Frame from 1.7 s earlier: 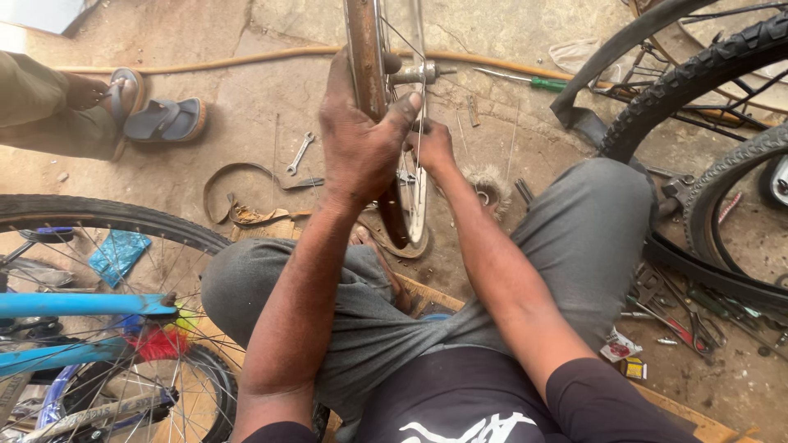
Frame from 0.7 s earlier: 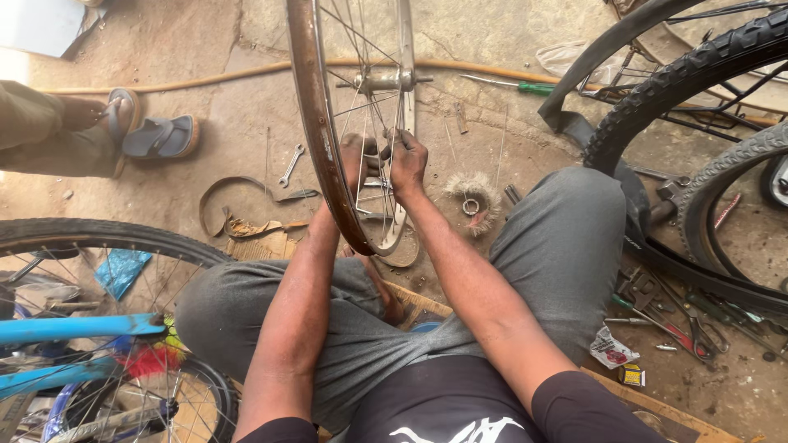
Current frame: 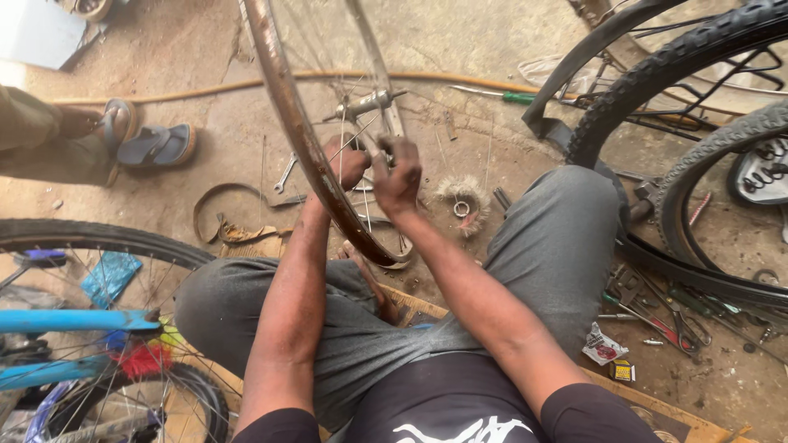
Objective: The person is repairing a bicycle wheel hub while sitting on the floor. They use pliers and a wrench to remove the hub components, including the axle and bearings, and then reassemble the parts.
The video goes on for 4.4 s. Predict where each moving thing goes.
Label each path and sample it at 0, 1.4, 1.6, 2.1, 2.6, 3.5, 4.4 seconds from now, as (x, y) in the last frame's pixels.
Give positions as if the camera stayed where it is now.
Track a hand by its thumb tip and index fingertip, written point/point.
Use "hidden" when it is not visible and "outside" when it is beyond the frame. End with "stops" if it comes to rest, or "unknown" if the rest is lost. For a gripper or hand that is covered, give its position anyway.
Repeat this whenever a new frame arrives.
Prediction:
bare spoked bicycle wheel with hub: (355, 108) (350, 111) (362, 112) (381, 115) (388, 132) (365, 118) (390, 105)
left hand: (367, 157)/(367, 159) (352, 137)/(348, 137) (365, 148)/(359, 144) (379, 128)/(368, 116) (267, 102)/(275, 99) (348, 167)/(352, 163) (378, 188)/(383, 193)
right hand: (383, 150)/(383, 139) (419, 147)/(422, 146) (405, 141)/(407, 142) (394, 131)/(398, 107) (395, 132)/(389, 128) (368, 89)/(374, 92) (405, 35)/(413, 7)

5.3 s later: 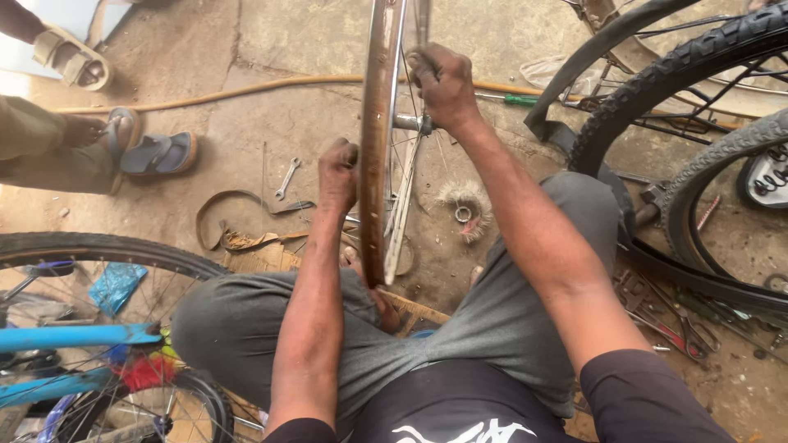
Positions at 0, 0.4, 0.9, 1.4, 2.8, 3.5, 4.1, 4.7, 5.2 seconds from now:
bare spoked bicycle wheel with hub: (399, 122) (414, 128) (407, 121) (360, 142) (356, 120) (335, 116) (325, 133) (348, 136) (348, 136)
thin metal wheel spoke: hidden hidden hidden hidden (440, 157) (560, 87) (481, 72) (496, 73) (456, 85)
left hand: (366, 150)/(363, 159) (387, 162)/(384, 161) (363, 156)/(367, 152) (361, 168)/(364, 163) (263, 86)/(241, 51) (221, 76)/(178, 63) (231, 177)/(224, 188) (354, 183)/(340, 182) (383, 198)/(368, 199)
right hand: (411, 56)/(406, 61) (420, 52)/(417, 66) (420, 49)/(424, 72) (373, 80)/(369, 80) (464, 172)/(479, 175) (563, 96)/(554, 103) (467, 92)/(462, 86) (468, 77)/(464, 71) (460, 80)/(455, 77)

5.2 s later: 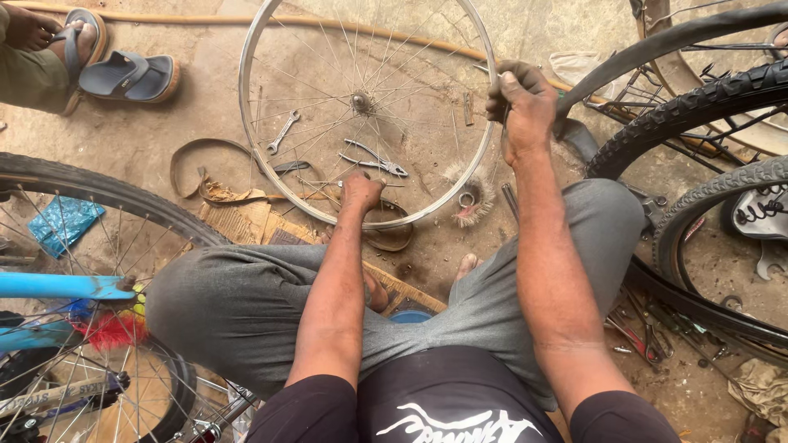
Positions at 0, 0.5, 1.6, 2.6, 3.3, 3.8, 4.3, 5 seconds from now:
thin metal wheel spoke: (499, 79) (505, 57) (503, 155) (497, 167) (466, 140) (414, 150) (421, 144) (444, 146)
left hand: (385, 181)/(367, 179) (416, 188)/(405, 170) (401, 193)/(394, 187) (419, 230)/(406, 219) (421, 224)/(408, 218) (412, 121)/(410, 117) (398, 100)/(396, 87) (427, 102)/(427, 100)
right hand: (505, 74)/(499, 69) (493, 78)/(490, 76) (504, 98)/(508, 94) (496, 117)/(504, 112) (482, 117)/(484, 111) (419, 165)/(420, 158) (448, 196)/(440, 185) (466, 189)/(459, 180)

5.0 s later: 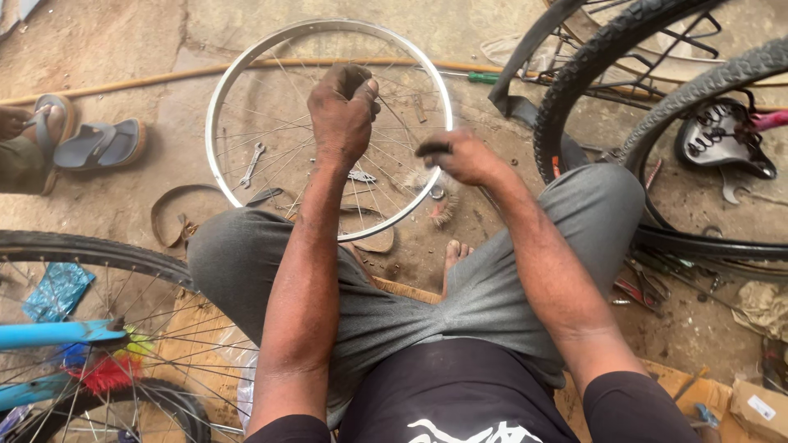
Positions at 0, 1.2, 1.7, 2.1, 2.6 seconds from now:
thin metal wheel spoke: (395, 118) (394, 120) (404, 159) (413, 190) (358, 174)
left hand: (371, 81)/(372, 80) (391, 106)/(386, 106) (393, 146)/(386, 134) (402, 183)/(396, 175) (375, 176)/(369, 174)
right hand: (427, 160)/(420, 155) (401, 150)/(401, 138) (407, 185)/(407, 187) (401, 223)/(396, 221) (398, 250)/(400, 248)

